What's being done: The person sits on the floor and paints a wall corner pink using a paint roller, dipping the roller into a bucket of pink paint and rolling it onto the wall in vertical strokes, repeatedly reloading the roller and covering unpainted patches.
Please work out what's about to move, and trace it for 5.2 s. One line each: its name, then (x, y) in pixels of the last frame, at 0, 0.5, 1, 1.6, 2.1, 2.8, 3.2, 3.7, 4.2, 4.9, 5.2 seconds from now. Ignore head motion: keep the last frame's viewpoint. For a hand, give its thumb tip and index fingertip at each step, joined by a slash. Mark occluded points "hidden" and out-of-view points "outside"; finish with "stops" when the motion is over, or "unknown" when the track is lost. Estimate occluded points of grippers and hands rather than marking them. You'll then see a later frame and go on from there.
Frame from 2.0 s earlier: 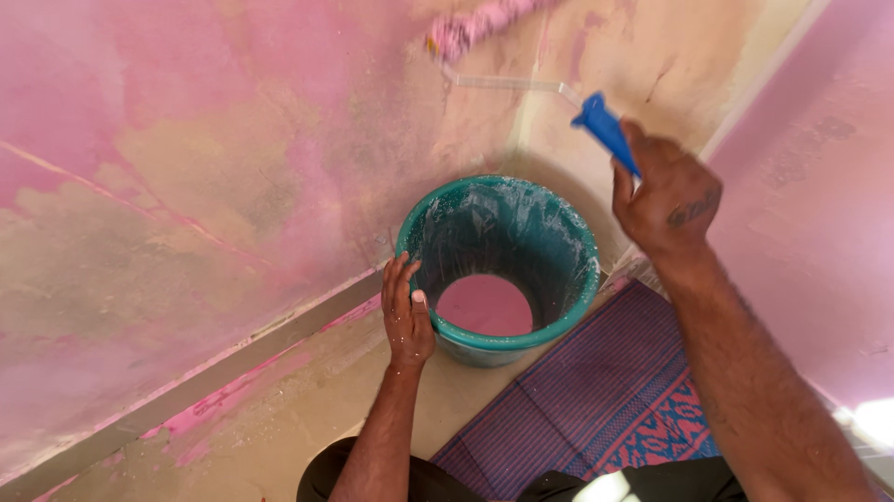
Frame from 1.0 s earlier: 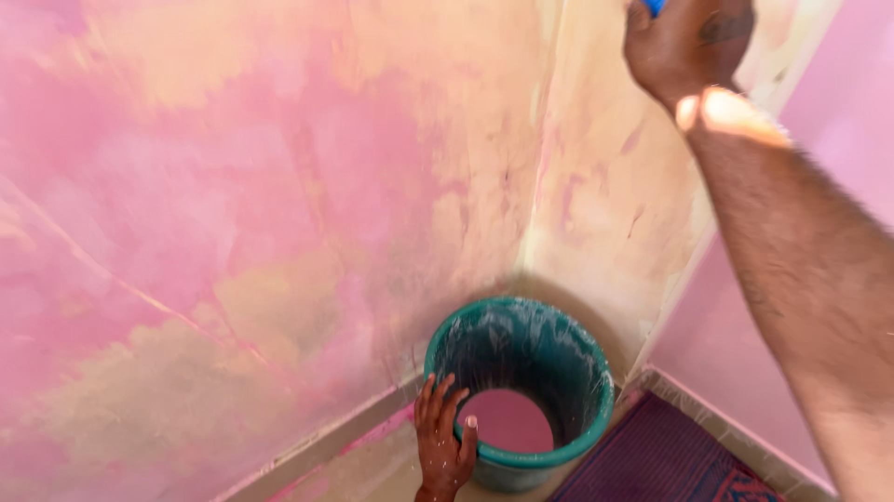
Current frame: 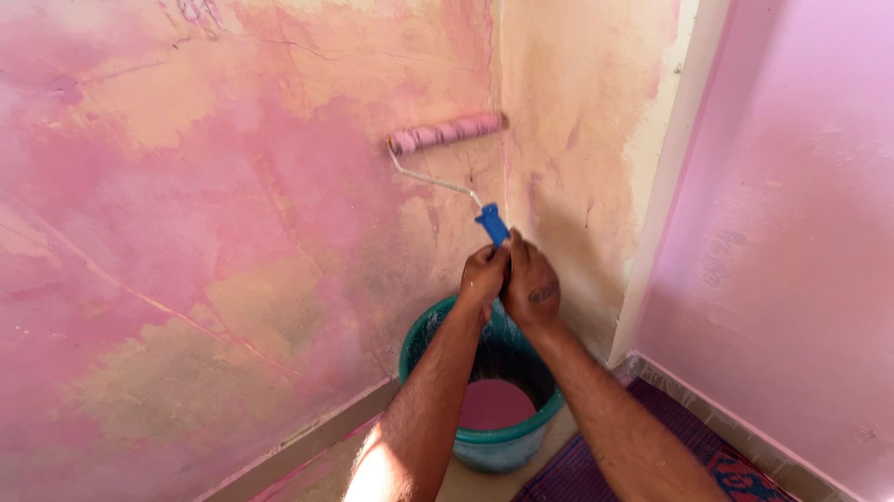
paint roller with blue handle: (482, 209) (465, 204) (427, 180) (458, 285) (466, 228) (381, 277) (424, 341) (376, 305) (441, 373) (453, 360) (454, 328)
left hand: (506, 243)/(513, 256) (472, 231)/(478, 240) (433, 213)/(420, 228) (461, 314)/(448, 312) (449, 251)/(436, 249) (358, 312)/(346, 300) (397, 364)/(385, 357) (361, 339)/(342, 341) (425, 387)/(399, 409) (440, 377)/(415, 396) (441, 357)/(419, 372)
right hand: (507, 267)/(514, 228) (582, 398)/(595, 366) (607, 398)/(618, 369) (607, 403)/(617, 375) (601, 406)/(611, 377) (591, 409)/(598, 381) (594, 411)/(601, 384) (595, 410)/(599, 385) (503, 484)/(498, 430) (489, 447)/(495, 422) (493, 455)/(500, 420)

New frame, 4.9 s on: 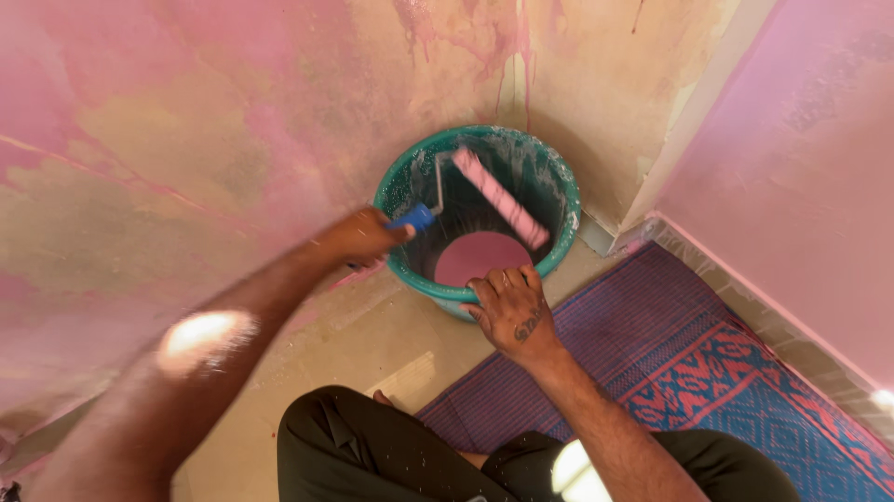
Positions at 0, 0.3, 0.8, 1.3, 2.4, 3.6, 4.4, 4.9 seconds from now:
paint roller with blue handle: (430, 212) (430, 173) (439, 211) (442, 203) (444, 205) (448, 202) (453, 215) (448, 188)
left hand: (414, 231)/(384, 251) (413, 208)/(387, 225) (425, 234)/(406, 233) (429, 220)/(415, 220) (436, 218)/(411, 228) (438, 214)/(415, 222) (445, 227)/(422, 233) (436, 202)/(409, 211)
right hand: (462, 310)/(471, 285) (466, 319)/(478, 282) (477, 310)/(510, 292) stops

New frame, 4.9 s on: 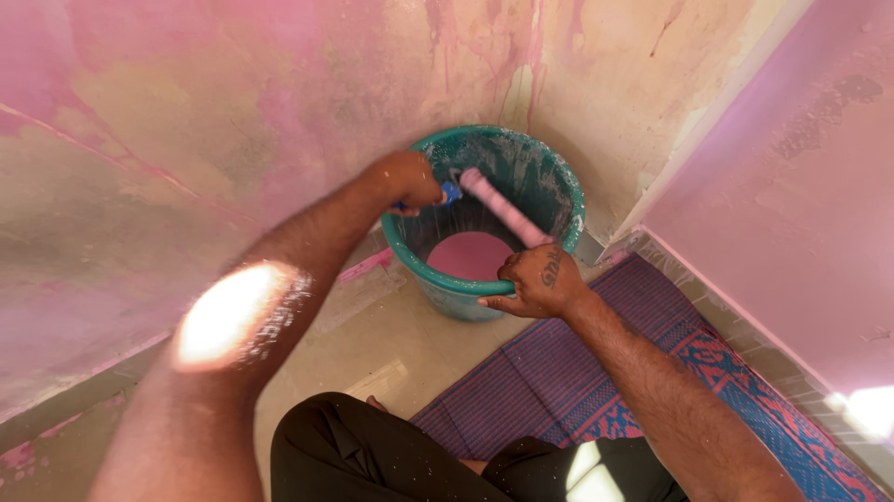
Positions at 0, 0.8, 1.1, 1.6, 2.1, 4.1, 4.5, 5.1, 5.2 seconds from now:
paint roller with blue handle: (457, 190) (457, 209) (457, 218) (463, 212) (513, 209) hidden outside (489, 99) (487, 109)
left hand: (444, 204)/(416, 211) (444, 221)/(421, 226) (444, 224)/(424, 232) (472, 222)/(452, 222) (421, 272)/(418, 259) (451, 278)/(445, 265) stops
right hand: (484, 305)/(515, 294) (484, 305)/(518, 296) (486, 305)/(514, 290) (454, 216)/(444, 236) (508, 244)/(506, 222) unknown

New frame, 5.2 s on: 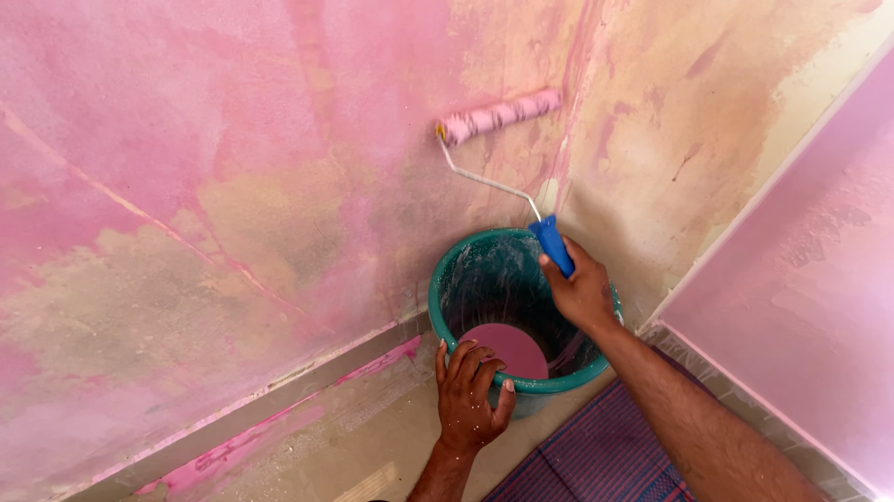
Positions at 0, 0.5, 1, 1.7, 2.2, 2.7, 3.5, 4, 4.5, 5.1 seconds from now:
paint roller with blue handle: (541, 220) outside (606, 91) (570, 219) (540, 274) (550, 265) stops
left hand: (508, 381)/(501, 366) (507, 380)/(499, 361) (509, 377)/(500, 359) (507, 379)/(500, 363) (502, 368)/(497, 356) (559, 301)/(547, 320) (565, 307)/(554, 317) stops
right hand: (541, 255)/(551, 234) outside outside (575, 258)/(588, 232) (547, 315)/(561, 292) (555, 308)/(564, 284) stops

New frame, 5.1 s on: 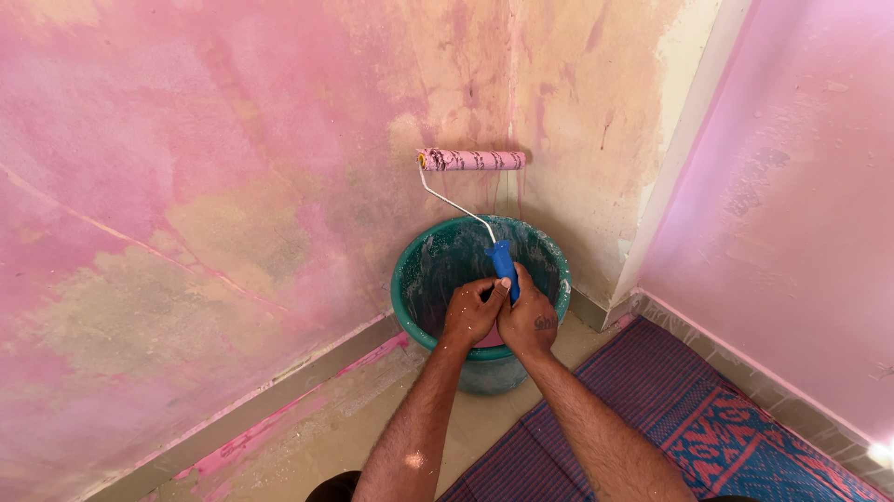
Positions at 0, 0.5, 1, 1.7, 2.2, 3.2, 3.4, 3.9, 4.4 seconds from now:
paint roller with blue handle: (496, 243) (496, 242) (488, 244) (447, 228) (482, 220) (384, 238) (390, 237) (419, 231) (465, 219)
green plastic paint bucket: (481, 300) (481, 300) (481, 300) (481, 300) (481, 300) (481, 300) (481, 300) (491, 324) (501, 327)
left hand: (509, 281)/(508, 290) (507, 277)/(507, 292) (512, 266)/(505, 293) (450, 246)/(437, 257) (482, 231)/(463, 243) (372, 258)/(357, 276) (379, 258)/(363, 277) (410, 250)/(394, 264) (458, 236)/(442, 248)
right hand: (501, 281)/(511, 261) (501, 281)/(511, 260) (497, 288)/(510, 264) (484, 293)/(491, 299) (488, 295)/(494, 304) (502, 294)/(509, 303) (478, 349)/(496, 335) (498, 411)/(502, 386) (574, 368)/(582, 355)

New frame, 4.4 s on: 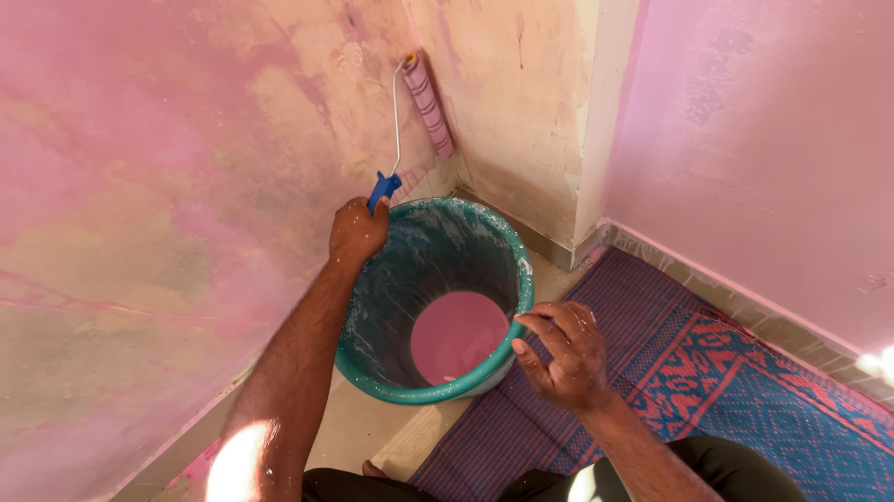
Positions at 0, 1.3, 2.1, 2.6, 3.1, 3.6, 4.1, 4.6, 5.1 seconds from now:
paint roller with blue handle: (391, 176) (86, 94) outside outside (249, 123) outside outside (327, 220) (364, 234)
left hand: (385, 198)/(373, 214) (63, 139)/(87, 176) outside outside (279, 155)/(295, 171) (207, 18)/(230, 54) outside (344, 248)/(350, 257) (348, 275)/(360, 255)
right hand: (510, 342)/(520, 322) (526, 327)/(530, 308) (435, 339)/(441, 314) (430, 338)/(445, 316) (427, 336)/(443, 322) (429, 333)/(444, 322) (427, 339)/(442, 322) (434, 336)/(452, 322) (395, 310)/(399, 291)

